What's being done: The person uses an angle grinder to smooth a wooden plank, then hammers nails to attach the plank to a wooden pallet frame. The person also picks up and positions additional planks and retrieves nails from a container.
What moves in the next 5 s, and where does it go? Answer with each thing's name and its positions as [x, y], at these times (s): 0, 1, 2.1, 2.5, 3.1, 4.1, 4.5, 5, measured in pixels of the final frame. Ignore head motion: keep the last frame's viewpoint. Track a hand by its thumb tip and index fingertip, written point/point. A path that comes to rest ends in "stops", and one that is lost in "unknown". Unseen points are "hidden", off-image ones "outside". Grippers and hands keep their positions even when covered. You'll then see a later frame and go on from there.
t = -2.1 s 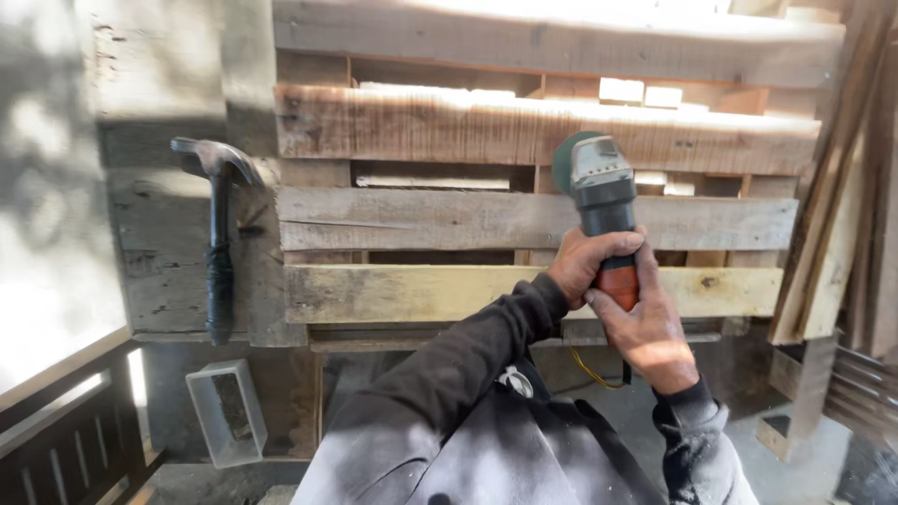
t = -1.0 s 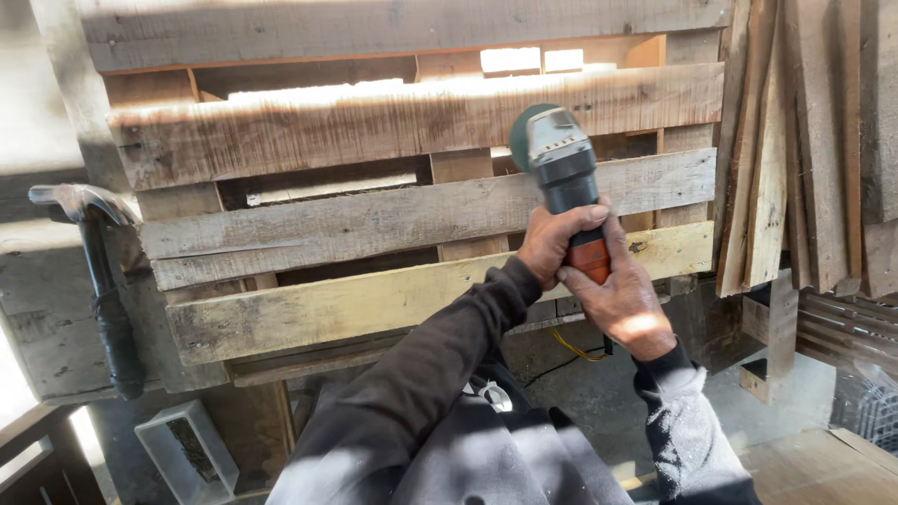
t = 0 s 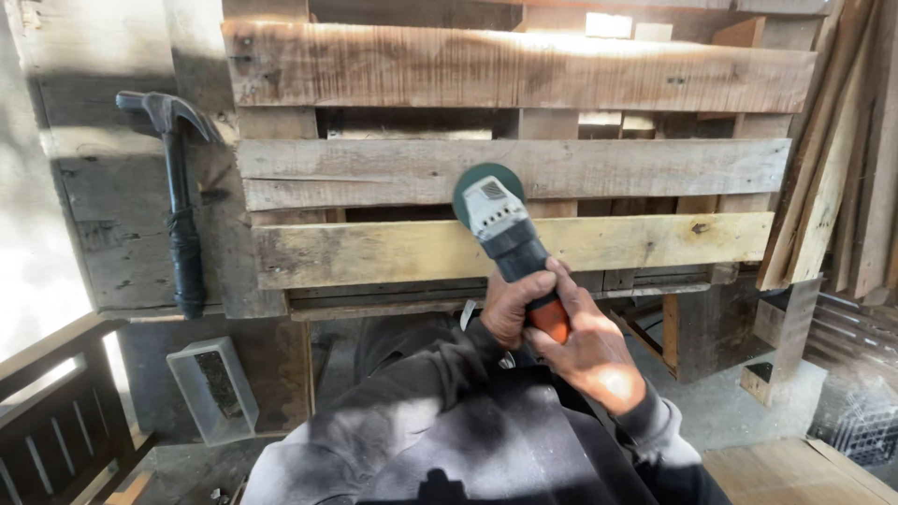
angle grinder with green disc: [512, 247] [614, 239] [299, 332] [334, 340] [301, 344] [282, 320] [291, 322] [283, 298]
left hand: [547, 276]/[556, 264] [645, 268]/[647, 262] [333, 358]/[352, 336] [368, 366]/[382, 344] [333, 376]/[349, 356] [318, 334]/[329, 316] [320, 333]/[330, 315] [323, 325]/[336, 310]
right hand: [532, 335]/[558, 259] [608, 321]/[647, 259] [346, 420]/[354, 332] [363, 426]/[377, 339] [340, 436]/[357, 353] [308, 412]/[320, 316] [318, 406]/[332, 312] [317, 402]/[334, 310]

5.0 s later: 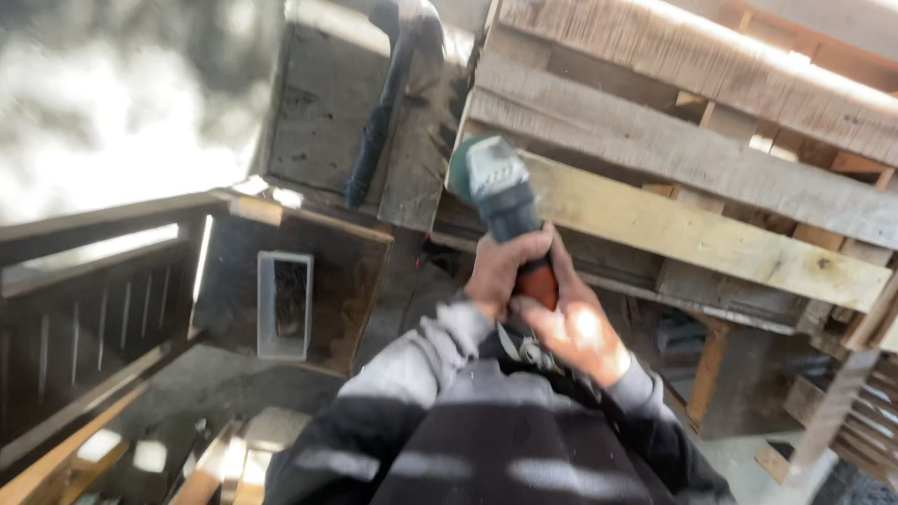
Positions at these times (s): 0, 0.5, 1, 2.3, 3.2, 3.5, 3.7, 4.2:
angle grinder with green disc: [508, 213] [554, 263] [559, 268] [703, 332] [576, 274] [631, 282] [621, 266] [586, 242]
left hand: [540, 246]/[539, 240] [582, 298]/[585, 289] [584, 306]/[583, 294] [723, 375]/[721, 370] [600, 307]/[604, 301] [654, 317]/[650, 307] [644, 300]/[641, 293] [612, 275]/[611, 267]
right hand: [522, 310]/[553, 235] [552, 347]/[593, 281] [549, 353]/[593, 280] [671, 400]/[722, 357] [573, 358]/[612, 286] [610, 360]/[664, 299] [604, 346]/[658, 278] [585, 331]/[626, 256]

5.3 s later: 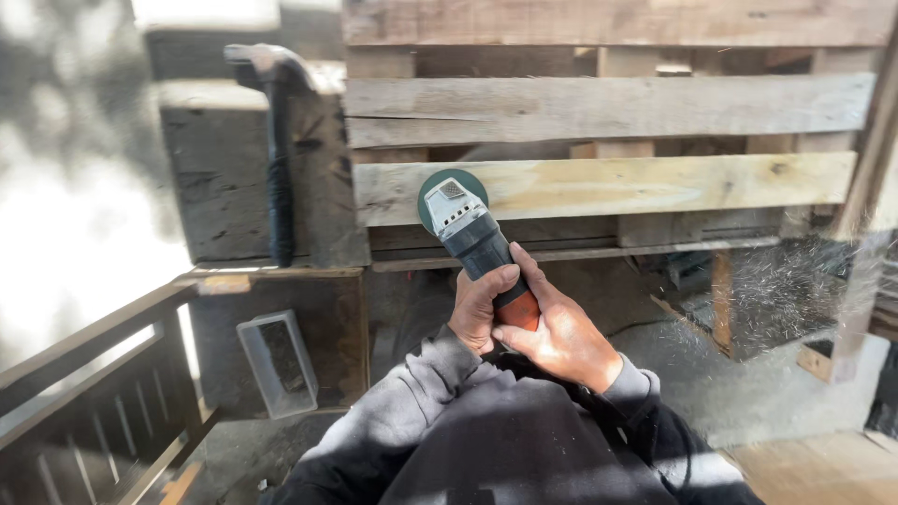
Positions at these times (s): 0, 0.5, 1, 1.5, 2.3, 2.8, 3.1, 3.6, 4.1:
angle grinder with green disc: [477, 244] [640, 229] [776, 212] [618, 214] [724, 211] [639, 205] [582, 231] [597, 239] [732, 243]
left hand: [509, 272]/[521, 263] [668, 263]/[671, 258] [805, 242]/[802, 241] [657, 237]/[649, 226] [773, 247]/[771, 238] [679, 228]/[673, 218] [618, 249]/[613, 235] [633, 257]/[625, 244] [785, 276]/[783, 276]
right hand: [501, 333]/[517, 243] [650, 314]/[679, 236] [776, 290]/[811, 221] [662, 300]/[655, 215] [735, 294]/[765, 224] [665, 290]/[677, 208] [625, 308]/[617, 216] [645, 319]/[632, 229] [734, 324]/[760, 255]

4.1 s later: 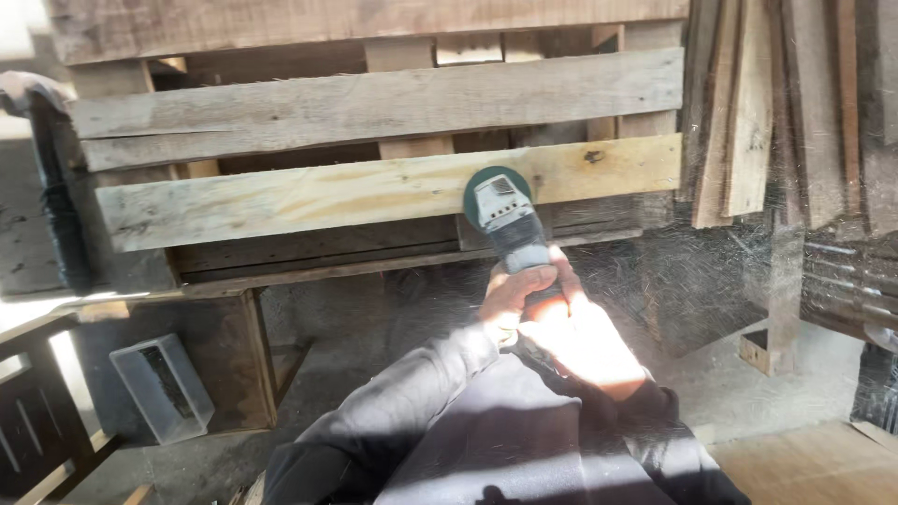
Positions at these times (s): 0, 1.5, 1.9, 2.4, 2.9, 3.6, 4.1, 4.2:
angle grinder with green disc: [518, 240] [560, 233] [578, 208] [356, 220] [370, 218] [387, 249] [535, 245] [558, 241]
left hand: [554, 274]/[564, 273] [586, 278]/[591, 291] [605, 240]/[610, 238] [383, 248]/[404, 234] [401, 245]/[421, 234] [416, 283]/[434, 271] [573, 282]/[577, 271] [599, 281]/[601, 273]
right hand: [525, 328]/[565, 250] [545, 323]/[600, 256] [548, 285]/[608, 220] [387, 314]/[405, 219] [399, 320]/[401, 223] [405, 345]/[436, 259] [540, 336]/[541, 299] [564, 336]/[561, 303]

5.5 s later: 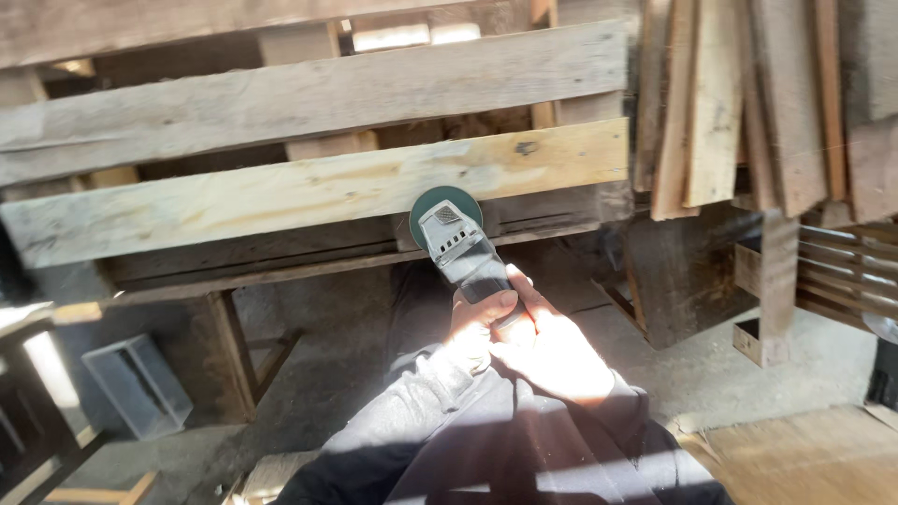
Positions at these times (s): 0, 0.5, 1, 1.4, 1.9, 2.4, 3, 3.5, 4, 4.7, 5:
angle grinder with green disc: [470, 260] [628, 245] [642, 236] [638, 214] [638, 212] [642, 205] [636, 200] [551, 221] [644, 204] [520, 198] [617, 186]
left hand: [511, 295]/[519, 285] [661, 288]/[661, 281] [663, 277]/[663, 274] [671, 275]/[675, 246] [675, 254]/[680, 254] [689, 252]/[698, 267] [670, 241]/[677, 247] [589, 257]/[598, 242] [677, 237]/[684, 240] [558, 234]/[570, 225] [654, 222]/[659, 218]
right hand: [494, 349]/[504, 277] [614, 328]/[665, 263] [644, 323]/[684, 256] [637, 315]/[673, 252] [631, 306]/[671, 242] [633, 304]/[668, 245] [632, 294]/[674, 234] [575, 314]/[581, 268] [639, 292]/[688, 218] [547, 296]/[565, 201] [618, 275]/[662, 194]

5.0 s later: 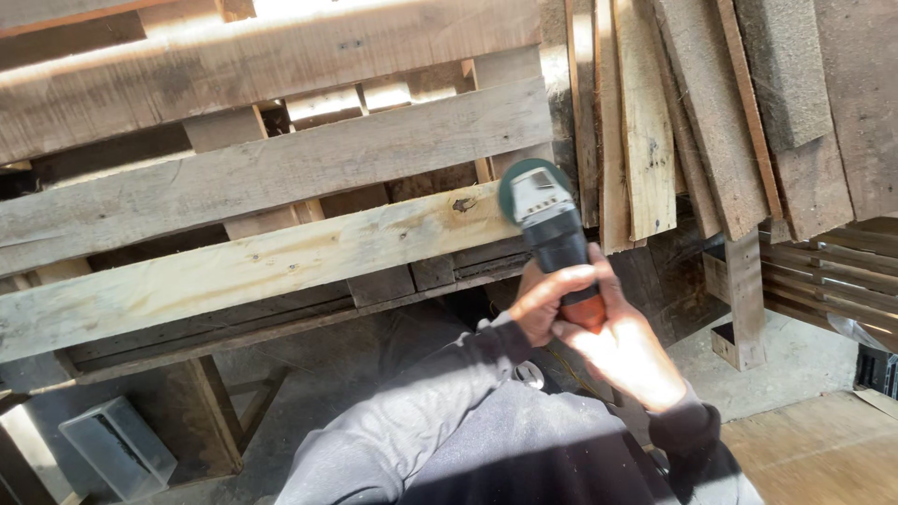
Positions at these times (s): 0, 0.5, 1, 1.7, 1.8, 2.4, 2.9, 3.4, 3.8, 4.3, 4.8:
angle grinder with green disc: [556, 237] [561, 285] [566, 290] [560, 289] [532, 300] [608, 278] [487, 281] [525, 274] [514, 251] [296, 308] [482, 294]
left hand: [590, 273]/[599, 265] [596, 326]/[595, 313] [598, 336]/[597, 324] [585, 333]/[587, 318] [564, 342]/[565, 325] [630, 321]/[630, 317] [527, 321]/[537, 307] [559, 320]/[568, 312] [545, 279]/[553, 275] [337, 331]/[351, 315] [511, 340]/[522, 335]
right hand: [562, 326]/[600, 241] [557, 371]/[604, 299] [561, 383]/[605, 313] [552, 377]/[594, 308] [539, 387]/[570, 312] [591, 364]/[635, 299] [508, 369]/[539, 297] [531, 364]/[562, 294] [514, 338]/[556, 255] [328, 403]/[339, 305] [479, 382]/[510, 313]

